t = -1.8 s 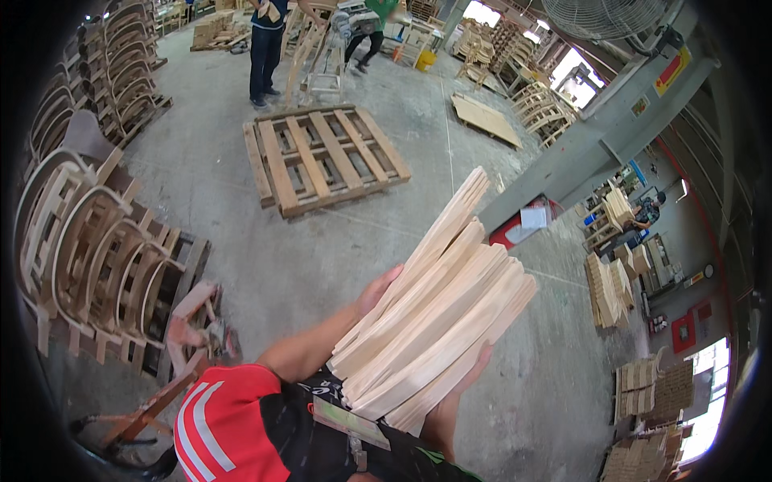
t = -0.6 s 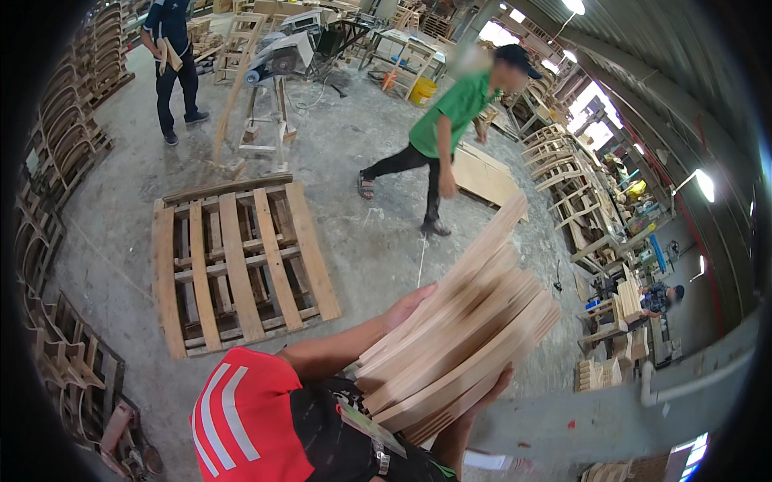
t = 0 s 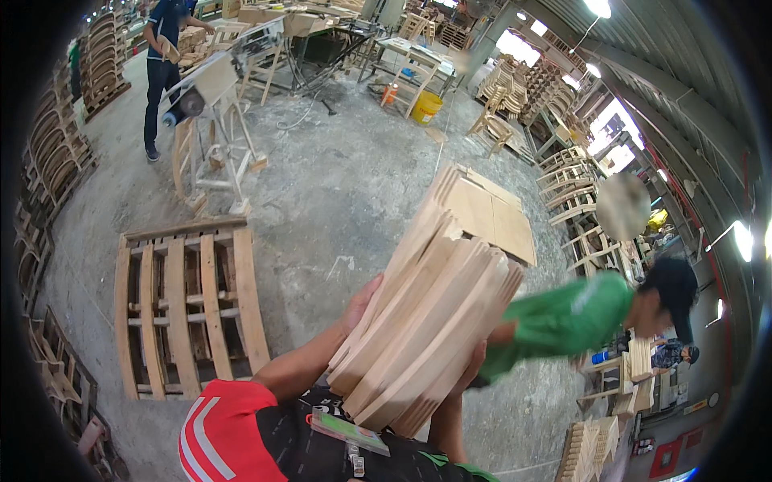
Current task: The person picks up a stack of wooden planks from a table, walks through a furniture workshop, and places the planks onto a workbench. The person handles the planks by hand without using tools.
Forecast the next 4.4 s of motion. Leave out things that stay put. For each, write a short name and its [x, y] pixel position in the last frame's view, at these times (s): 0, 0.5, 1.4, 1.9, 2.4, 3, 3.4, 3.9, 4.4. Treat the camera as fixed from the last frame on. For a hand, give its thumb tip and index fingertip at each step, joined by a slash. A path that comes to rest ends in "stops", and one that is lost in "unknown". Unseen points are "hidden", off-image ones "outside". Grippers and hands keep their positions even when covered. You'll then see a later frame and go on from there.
stack of curved wooden planks: [425, 319] [454, 183] [471, 105] [479, 89] [486, 80] [488, 72] [489, 69] [489, 65] [493, 63]
left hand: [376, 277]/[404, 280] [423, 159]/[437, 165] [456, 91]/[463, 97] [473, 76]/[479, 82] [478, 70]/[484, 75] [481, 65]/[485, 68] [482, 63]/[486, 65] [483, 61]/[486, 63] [488, 60]/[491, 62]
right hand: [482, 346]/[467, 323] [492, 198]/[479, 193] [493, 113]/[485, 114] [496, 95]/[492, 97] [500, 84]/[496, 85] [500, 74]/[497, 76] [499, 72]/[495, 73] [498, 66]/[495, 66] [500, 64]/[498, 65]

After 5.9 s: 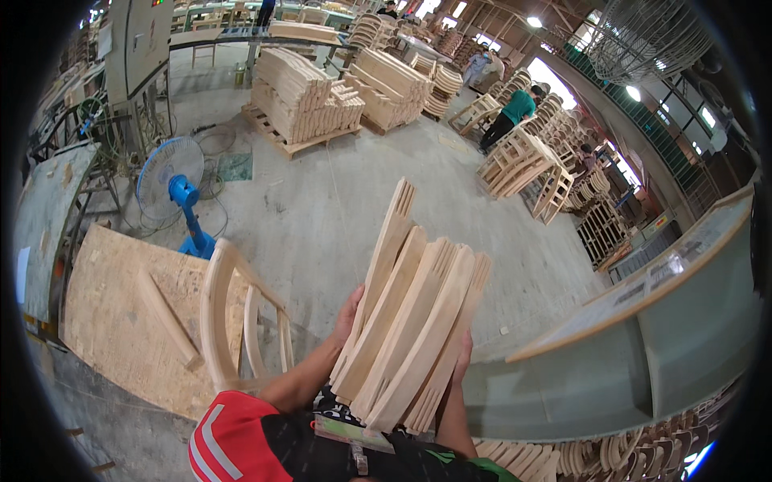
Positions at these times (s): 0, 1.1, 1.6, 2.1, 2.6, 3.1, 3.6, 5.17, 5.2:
stack of curved wooden planks: [410, 319] [483, 207] [530, 206] [565, 217] [585, 236] [600, 250] [615, 262] [643, 294] [643, 294]
left hand: [360, 287]/[388, 288] [471, 181]/[482, 190] [522, 186]/[529, 194] [561, 204]/[566, 213] [584, 226]/[586, 232] [597, 239]/[598, 246] [615, 254]/[616, 260] [643, 286]/[644, 291] [643, 287]/[644, 291]
right hand: [469, 332]/[450, 314] [510, 224]/[503, 217] [553, 217]/[545, 217] [579, 226]/[575, 230] [594, 246]/[589, 247] [608, 258]/[605, 259] [620, 270]/[618, 269] [646, 299]/[643, 299] [646, 299]/[644, 299]

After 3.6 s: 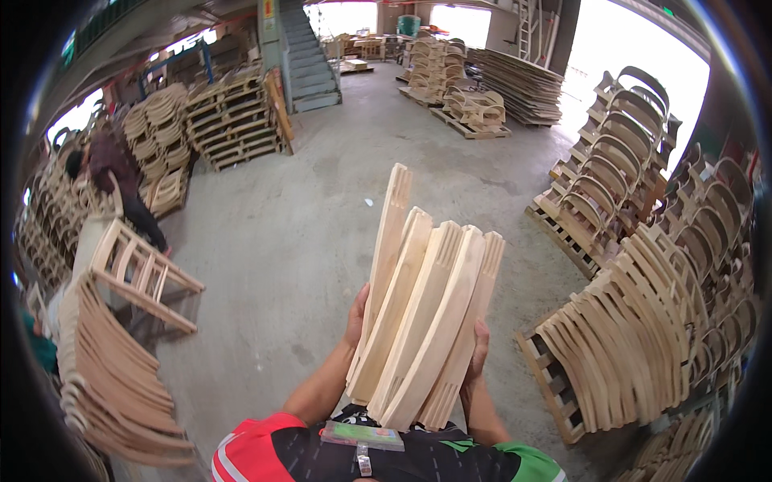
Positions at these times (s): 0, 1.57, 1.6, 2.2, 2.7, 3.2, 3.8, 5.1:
stack of curved wooden planks: [422, 316] [400, 89] [399, 88] [397, 72] [390, 66] [379, 61] [374, 55] [358, 48]
left hand: [366, 285]/[397, 282] [382, 83]/[392, 83] [382, 82]/[391, 83] [384, 68]/[390, 68] [379, 64]/[384, 65] [368, 59]/[372, 61] [366, 53]/[369, 54] [351, 46]/[353, 47]
right hand: [481, 320]/[457, 310] [417, 89]/[410, 93] [416, 87]/[409, 91] [409, 70]/[404, 75] [402, 63]/[398, 67] [389, 58]/[385, 61] [383, 53]/[380, 56] [366, 46]/[363, 49]

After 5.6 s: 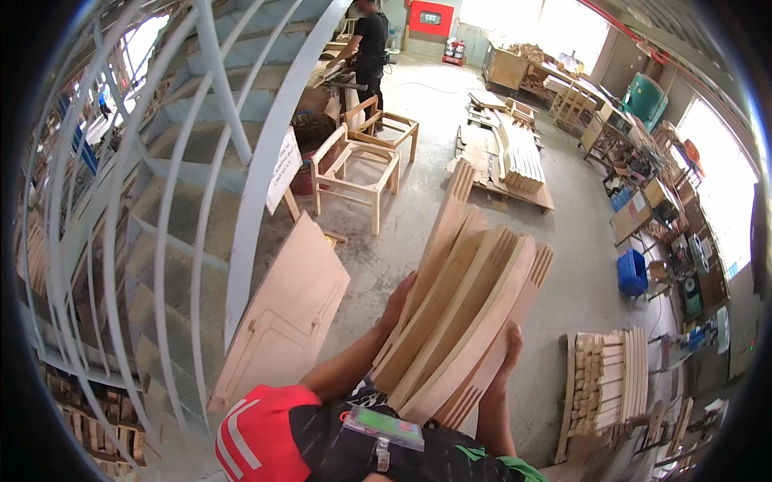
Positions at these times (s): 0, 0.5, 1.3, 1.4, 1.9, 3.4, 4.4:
stack of curved wooden planks: [458, 313] [486, 176] [471, 94] [468, 86] [456, 68] [439, 44] [412, 32]
left hand: [413, 275]/[432, 271] [458, 146]/[474, 150] [448, 83]/[457, 84] [446, 76]/[455, 77] [435, 58]/[441, 59] [425, 39]/[429, 40] [399, 32]/[400, 32]
right hand: [521, 332]/[498, 315] [530, 188]/[514, 188] [499, 91]/[489, 95] [496, 83]/[487, 88] [478, 66]/[470, 70] [454, 38]/[449, 42] [421, 24]/[415, 28]

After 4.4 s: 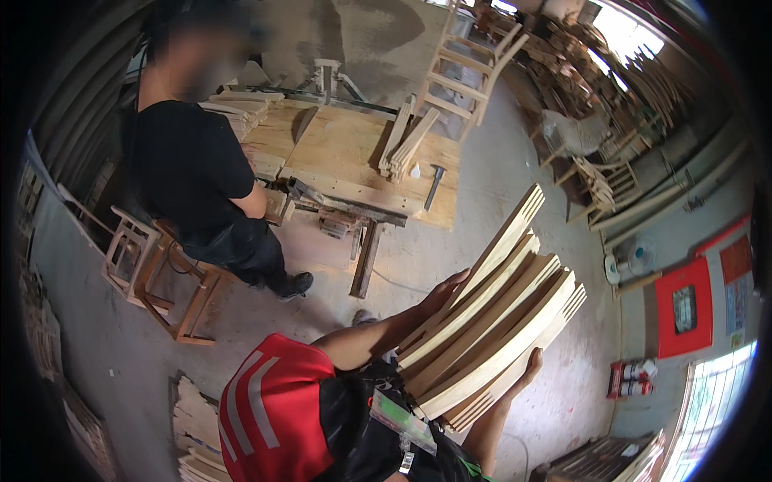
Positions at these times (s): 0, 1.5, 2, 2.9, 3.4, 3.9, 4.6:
stack of curved wooden planks: [489, 328] [450, 147] [425, 146] [420, 160] [422, 167] [428, 162] [427, 159]
left hand: [466, 272]/[485, 276] [423, 118]/[432, 116] [402, 121]/[409, 126] [385, 143]/[377, 146] [375, 150]/[369, 156] [389, 141]/[375, 139] [455, 178]/[436, 152]
right hand: [543, 357]/[528, 335] [486, 139]/[466, 142] [457, 139]/[441, 145] [454, 150]/[440, 156] [466, 156]/[452, 166] [458, 164]/[454, 168] [459, 172]/[455, 172]

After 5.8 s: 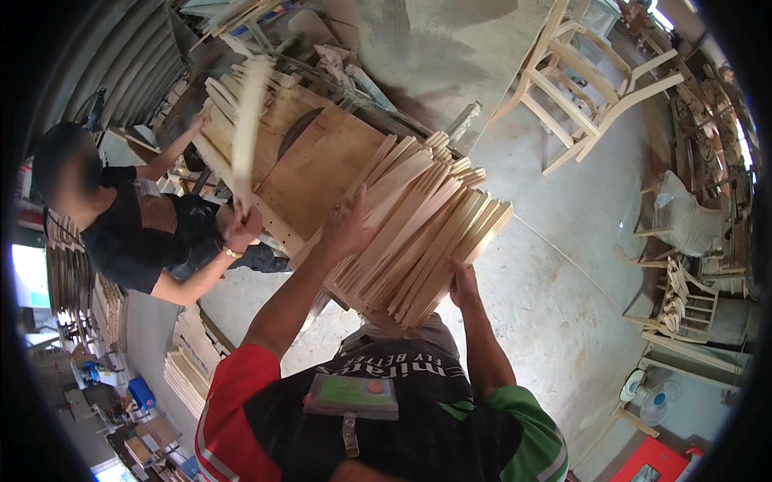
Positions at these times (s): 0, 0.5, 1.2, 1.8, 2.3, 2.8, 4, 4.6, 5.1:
stack of curved wooden planks: [416, 241] [407, 233] [408, 241] [402, 234] [392, 225] [384, 221] [382, 231] [386, 220] [387, 221]
left hand: [368, 227]/[358, 183] [368, 213]/[352, 185] [380, 223]/[354, 186] [359, 182]/[356, 184] [355, 177]/[353, 183] [344, 172]/[344, 180] [336, 193]/[327, 171] [333, 184]/[319, 174] [334, 163]/[321, 169]
right hand: [449, 256]/[447, 247] [453, 250]/[466, 256] [447, 253]/[456, 250] [453, 252]/[443, 246] [422, 233]/[417, 229] [420, 242]/[423, 231] [440, 250]/[445, 239] stops

